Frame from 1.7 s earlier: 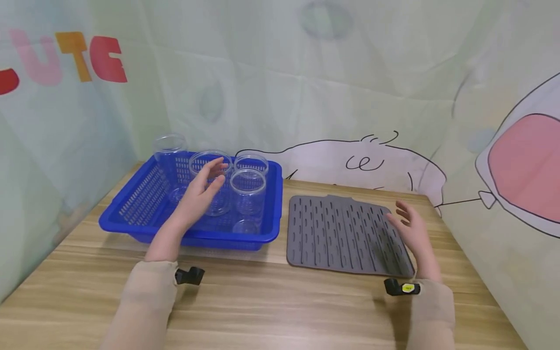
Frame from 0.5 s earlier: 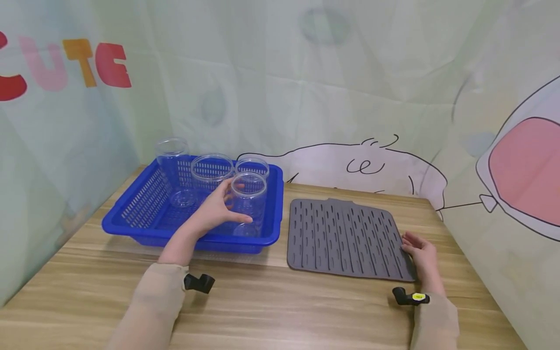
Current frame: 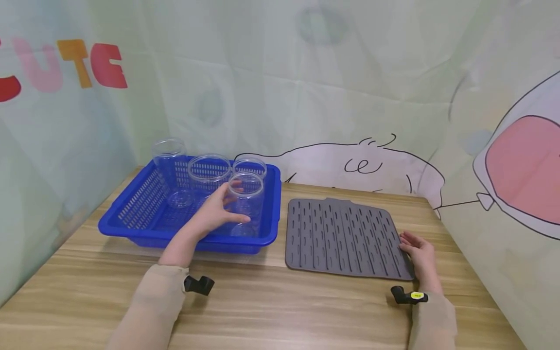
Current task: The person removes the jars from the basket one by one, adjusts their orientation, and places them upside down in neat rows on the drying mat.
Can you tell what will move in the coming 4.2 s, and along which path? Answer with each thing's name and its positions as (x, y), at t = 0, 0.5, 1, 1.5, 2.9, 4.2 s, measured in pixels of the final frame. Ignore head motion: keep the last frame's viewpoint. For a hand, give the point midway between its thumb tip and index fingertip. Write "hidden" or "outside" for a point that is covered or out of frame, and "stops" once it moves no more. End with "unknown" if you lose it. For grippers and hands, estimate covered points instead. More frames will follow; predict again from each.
tall clear plastic jar: (246, 206) (240, 199) (238, 191) (256, 183) (298, 199) (319, 187)
left hand: (237, 200) (231, 189) (230, 182) (254, 178) (306, 197) (264, 166)
right hand: (390, 237) (390, 237) (388, 234) (391, 216) (329, 194) (343, 188)

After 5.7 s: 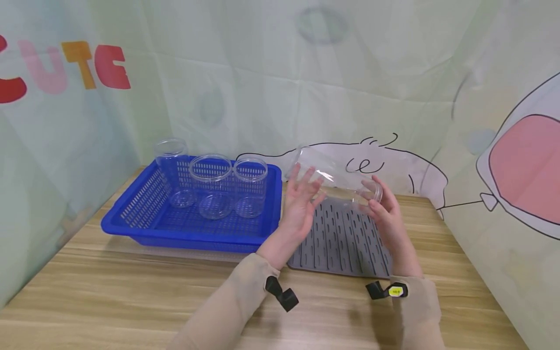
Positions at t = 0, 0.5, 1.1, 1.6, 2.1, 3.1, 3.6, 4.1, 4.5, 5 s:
tall clear plastic jar: (336, 179) (352, 178) (373, 185) (382, 191) (384, 205) (389, 206) stops
left hand: (298, 171) (322, 168) (356, 176) (366, 182) (370, 193) (380, 190) (379, 191) (373, 191) (354, 185) (292, 168)
right hand: (358, 185) (387, 197) (393, 228) (391, 237) stops

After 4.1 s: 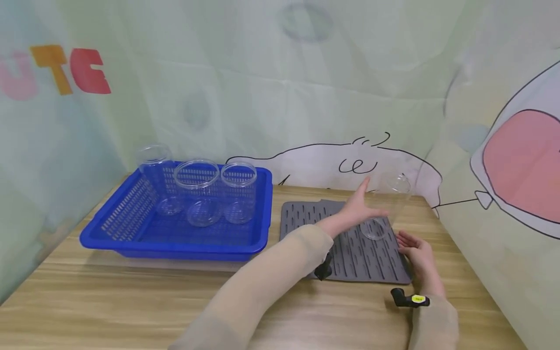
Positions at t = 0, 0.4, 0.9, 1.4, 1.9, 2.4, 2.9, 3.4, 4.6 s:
tall clear plastic jar: (162, 181) (162, 181) (162, 181) (162, 181) (162, 181) (162, 181) (161, 180) (156, 175) (157, 137)
left hand: (367, 191) (347, 186) (282, 171) (158, 142) (130, 149) (139, 156) (149, 162) (144, 156) (159, 125)
right hand: (387, 239) (388, 239) (387, 239) (388, 240) (388, 240) (388, 241) (388, 240) (387, 240) (406, 199)

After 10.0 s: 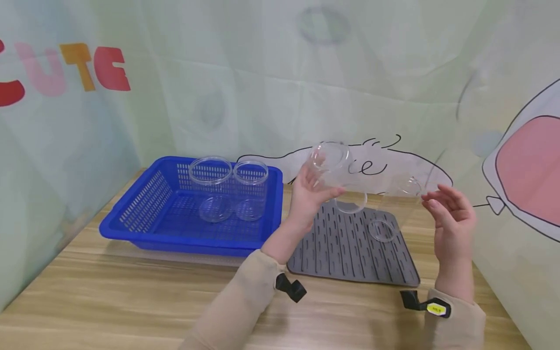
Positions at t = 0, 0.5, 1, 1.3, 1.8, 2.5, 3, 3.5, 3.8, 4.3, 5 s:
tall clear plastic jar: (339, 177) (355, 188) (360, 197) (361, 201) stops
left hand: (318, 169) (341, 177) (348, 184) (350, 188) (352, 191) (354, 189) (354, 190) (354, 189) (351, 184) (325, 167) (224, 141)
right hand: (418, 192) (415, 218) (403, 236) (399, 240) stops

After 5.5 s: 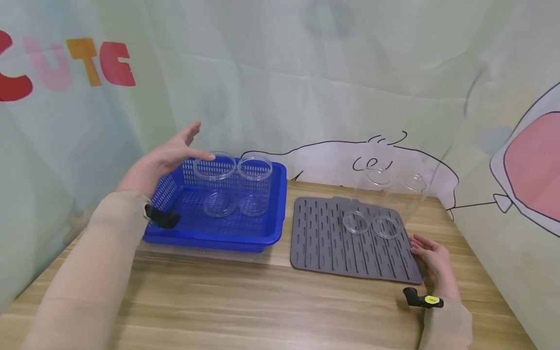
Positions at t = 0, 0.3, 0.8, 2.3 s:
wide clear plastic jar: (217, 185) (217, 185) (217, 185) (209, 161)
left hand: (199, 140) (196, 153) (200, 171) (201, 148)
right hand: (400, 240) (400, 241) (401, 241) (417, 227)

